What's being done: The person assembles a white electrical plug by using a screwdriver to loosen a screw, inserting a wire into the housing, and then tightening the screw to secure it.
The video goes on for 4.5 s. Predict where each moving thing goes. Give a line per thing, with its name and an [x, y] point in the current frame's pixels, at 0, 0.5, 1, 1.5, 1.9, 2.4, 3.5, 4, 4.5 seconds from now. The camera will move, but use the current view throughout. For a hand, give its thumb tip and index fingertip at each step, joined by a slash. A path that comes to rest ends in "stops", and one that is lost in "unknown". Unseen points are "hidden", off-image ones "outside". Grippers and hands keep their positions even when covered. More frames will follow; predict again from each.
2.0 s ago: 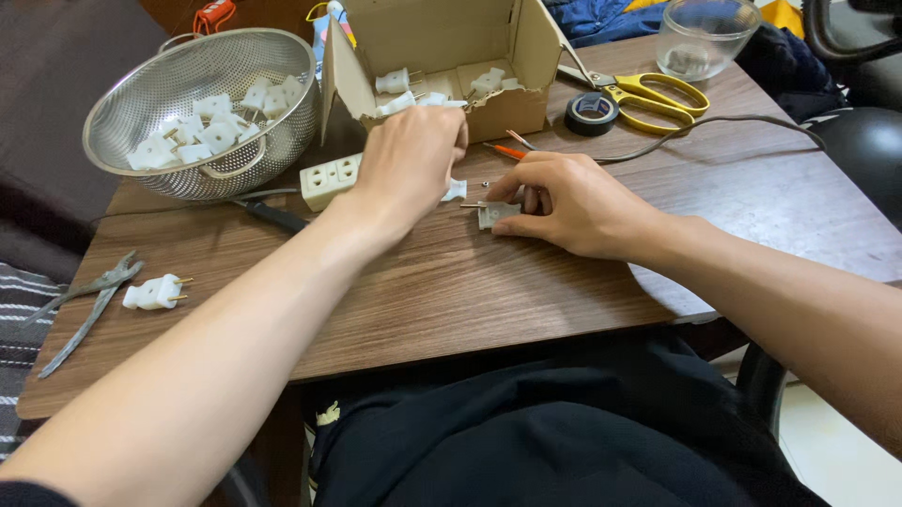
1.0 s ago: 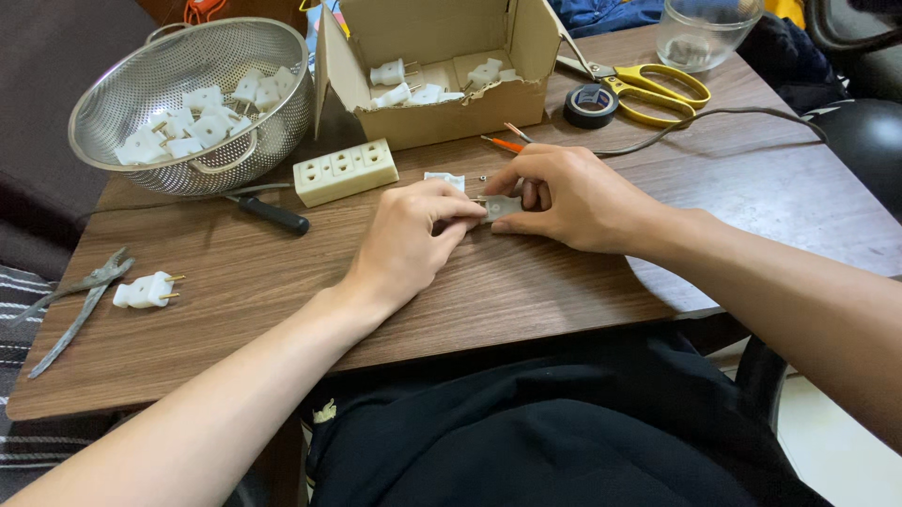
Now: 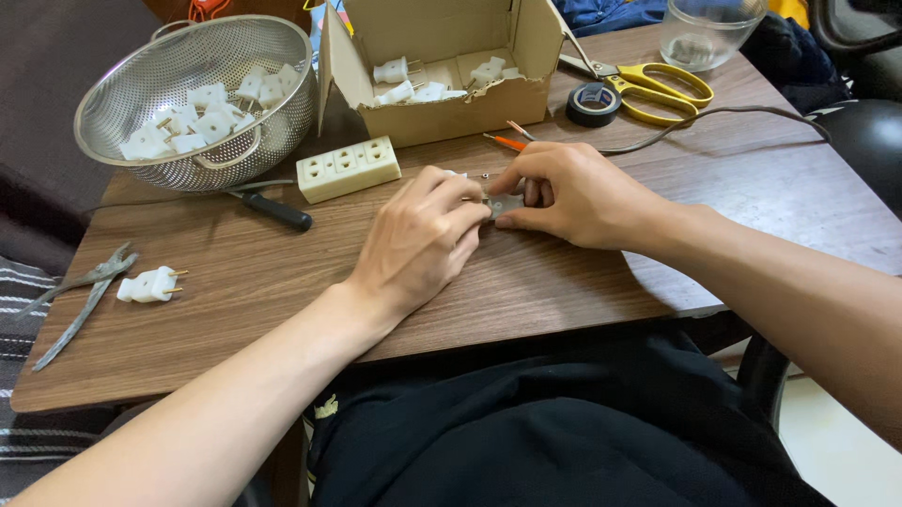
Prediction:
white plug cover half: [455, 175] [455, 175] [449, 183] [457, 171] [491, 180] [511, 167] [507, 202] stops
left hand: [478, 223]/[483, 221] [476, 225]/[484, 214] [434, 196]/[452, 168] [439, 170]/[446, 177] [471, 156]/[461, 209] [489, 203]/[473, 162] [481, 229]/[486, 171] [485, 226]/[484, 172] [487, 227]/[486, 183]
right hand: [503, 226]/[499, 195] [560, 139]/[550, 133] [544, 162]/[533, 154] [502, 162]/[492, 129] [480, 196]/[472, 157] [500, 182]/[498, 155] [501, 218]/[493, 194] stops

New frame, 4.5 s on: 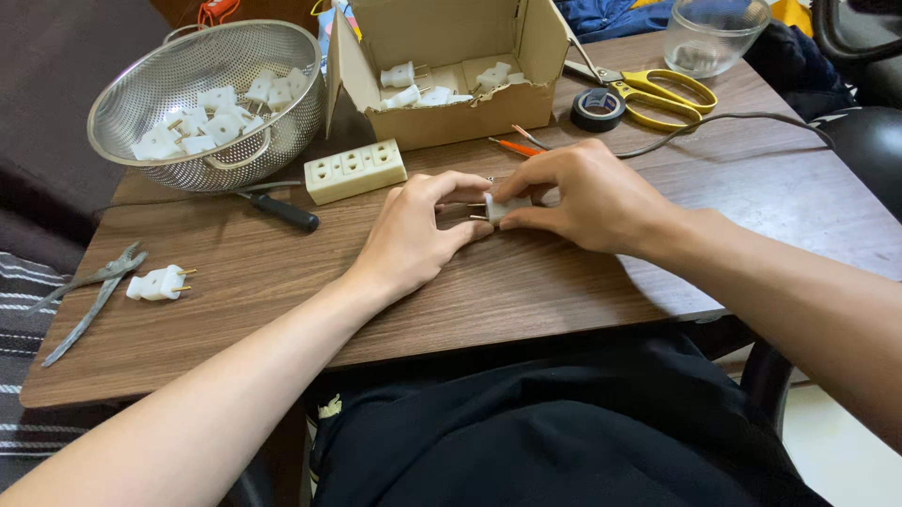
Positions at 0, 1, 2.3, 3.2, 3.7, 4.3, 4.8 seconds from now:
white two-pin plug body: [503, 211] [465, 168] [487, 186] [464, 168] [452, 157] [479, 170] [478, 166]
left hand: [492, 229]/[491, 186] [464, 161]/[465, 160] [489, 198]/[477, 153] [471, 166]/[466, 179] [447, 146]/[450, 164] [479, 154]/[480, 169] [478, 154]/[481, 169]
right hand: [507, 222]/[496, 202] [490, 165]/[482, 169] [495, 186]/[507, 163] [554, 137]/[547, 145] [550, 170]/[545, 166] [498, 174]/[499, 162] [498, 180]/[498, 174]

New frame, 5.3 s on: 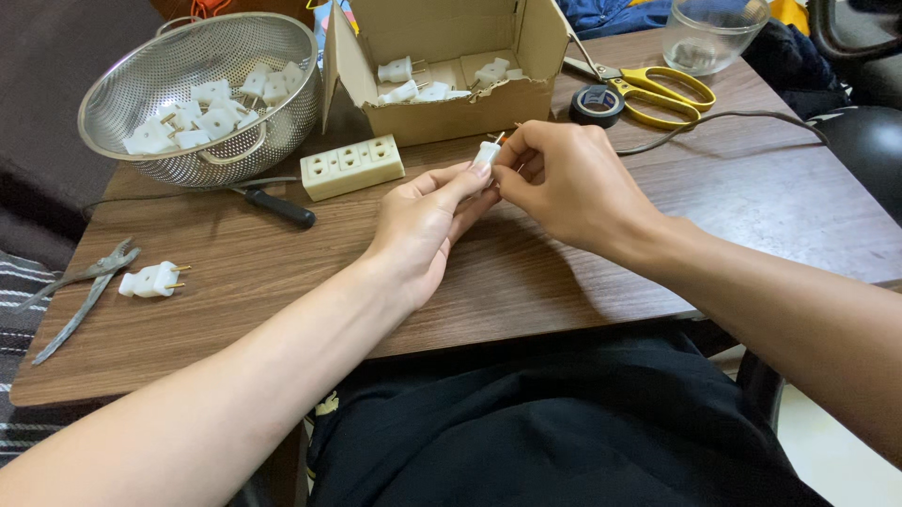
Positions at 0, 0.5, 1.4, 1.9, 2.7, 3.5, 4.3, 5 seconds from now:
white two-pin plug body: [485, 159] [482, 164] [437, 152] [437, 150] [440, 148] stops
orange screwdriver: hidden hidden [526, 113] [522, 125] [520, 133] [519, 133] [518, 137] [520, 145]
left hand: [489, 162]/[482, 164] [480, 153]/[483, 169] [428, 151]/[433, 154] [430, 148]/[433, 149] [434, 149]/[440, 149] [437, 158]/[439, 158] [438, 158]/[441, 157] [447, 161]/[438, 157]
right hand: [497, 178]/[502, 174] [492, 166]/[494, 155] [570, 119]/[562, 128] [536, 112]/[537, 123] [529, 98]/[559, 154] [530, 115]/[550, 103] [515, 135]/[535, 145] [523, 120]/[542, 162]

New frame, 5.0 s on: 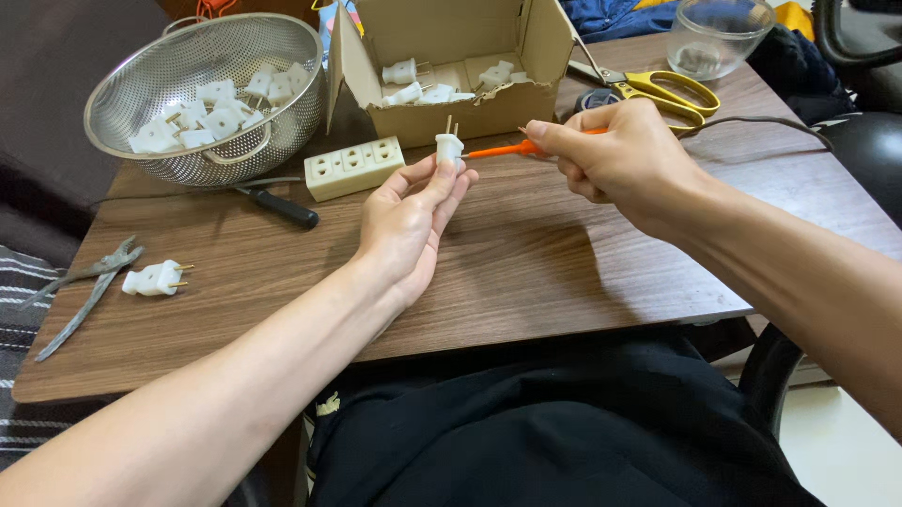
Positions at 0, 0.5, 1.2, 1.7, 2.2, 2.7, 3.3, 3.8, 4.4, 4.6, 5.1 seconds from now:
right hand: [526, 123]/[545, 164] [530, 130]/[538, 160] [537, 150]/[541, 155] [533, 140]/[537, 164] [539, 162]/[537, 155] [538, 149]/[537, 157] [538, 147]/[532, 142] [535, 151]/[531, 143] [533, 150]/[528, 148] [529, 155]/[525, 139] [553, 143]/[541, 145]

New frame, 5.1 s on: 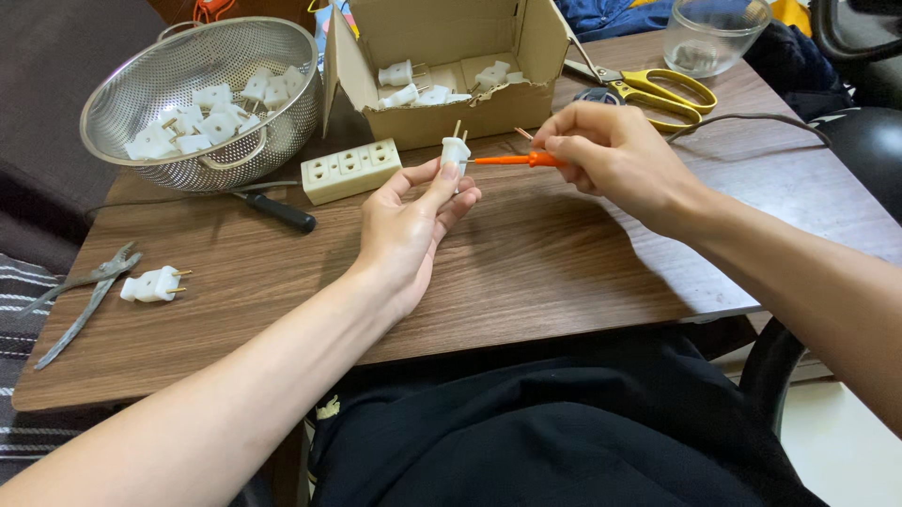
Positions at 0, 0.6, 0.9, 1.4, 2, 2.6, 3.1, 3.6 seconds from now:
white two-pin plug body: [454, 155] [451, 155] [449, 156] [448, 156] [454, 159] [451, 160] [484, 171] [495, 179]
orange screwdriver: [533, 159] [527, 155] [525, 154] [526, 156] [531, 153] [540, 142] [524, 168] [524, 168]
left hand: [452, 162]/[447, 161] [449, 163]/[444, 165] [447, 161]/[443, 163] [447, 163]/[443, 163] [448, 163]/[446, 163] [441, 163]/[453, 160] [472, 172]/[481, 169] [477, 176]/[490, 167]
right hand: [550, 143]/[538, 146] [532, 149]/[536, 154] [543, 155]/[537, 152] [533, 148]/[528, 149] [541, 138]/[533, 143] [552, 135]/[549, 141] [544, 156]/[539, 142] [521, 150]/[514, 140]

